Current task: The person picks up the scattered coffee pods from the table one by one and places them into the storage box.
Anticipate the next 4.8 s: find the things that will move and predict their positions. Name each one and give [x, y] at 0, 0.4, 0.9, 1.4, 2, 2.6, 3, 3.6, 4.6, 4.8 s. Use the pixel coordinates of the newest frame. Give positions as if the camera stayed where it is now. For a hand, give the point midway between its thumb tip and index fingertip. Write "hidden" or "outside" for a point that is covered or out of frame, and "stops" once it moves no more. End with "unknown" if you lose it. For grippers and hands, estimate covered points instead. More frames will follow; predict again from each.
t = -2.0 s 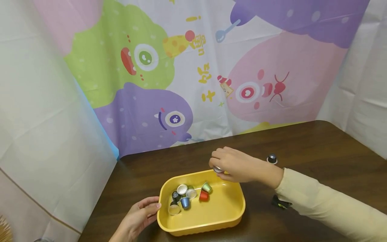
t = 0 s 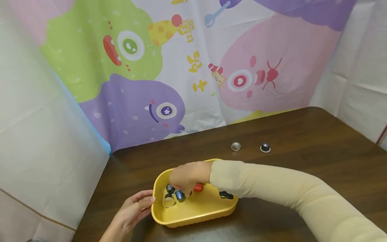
dark coffee pod with silver foil lid: [189, 193] [191, 196] [193, 199] stops
dark navy coffee pod with silver rim: [265, 147] [265, 147] [265, 147] [265, 147] hidden hidden hidden [263, 147] [255, 147] [253, 147]
right hand: [185, 188] [184, 187] [185, 183] [194, 170] [215, 152] [238, 143] [249, 143] [256, 147] [249, 147] [247, 148]

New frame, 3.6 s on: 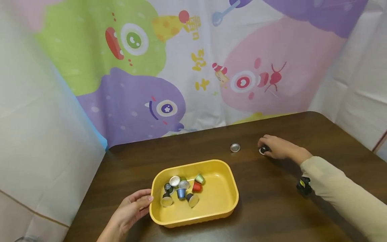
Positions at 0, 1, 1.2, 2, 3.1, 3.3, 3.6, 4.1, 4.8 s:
dark navy coffee pod with silver rim: [264, 149] [256, 149] [254, 149] [245, 152] [234, 157] [230, 158] [227, 158] [218, 161] [207, 164]
right hand: [256, 149] [249, 149] [248, 150] [240, 151] [230, 157] [227, 158] [223, 158] [214, 160] [204, 164]

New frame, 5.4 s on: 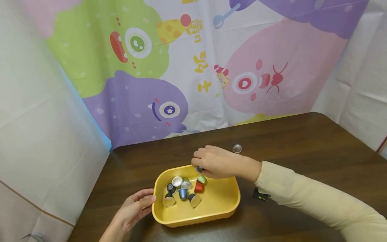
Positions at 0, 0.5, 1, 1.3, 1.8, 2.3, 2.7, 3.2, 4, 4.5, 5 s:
dark navy coffee pod with silver rim: [200, 168] [191, 171] [183, 177] [179, 189] [176, 202] [178, 205] stops
right hand: [198, 166] [189, 167] [182, 174] [178, 186] [177, 199] [176, 201] [176, 200] [184, 182] [219, 151] [229, 147] [230, 148]

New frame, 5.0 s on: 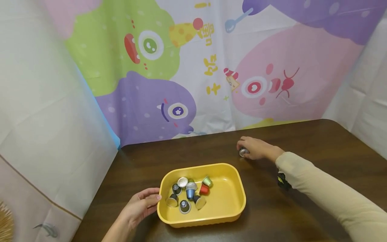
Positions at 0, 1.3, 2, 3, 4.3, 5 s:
silver-topped coffee pod: [244, 153] [245, 157] [245, 161] [245, 165] [226, 182] [216, 189]
right hand: [237, 151] [238, 155] [238, 160] [239, 164] [222, 180] [214, 185]

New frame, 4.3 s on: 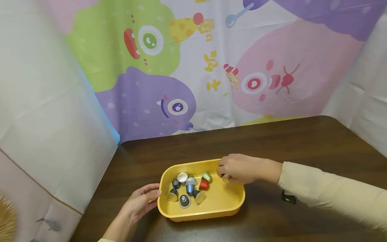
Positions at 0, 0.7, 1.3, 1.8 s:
silver-topped coffee pod: [226, 177] [215, 185] [206, 189] hidden
right hand: [222, 176] [214, 180] [207, 180] [205, 185]

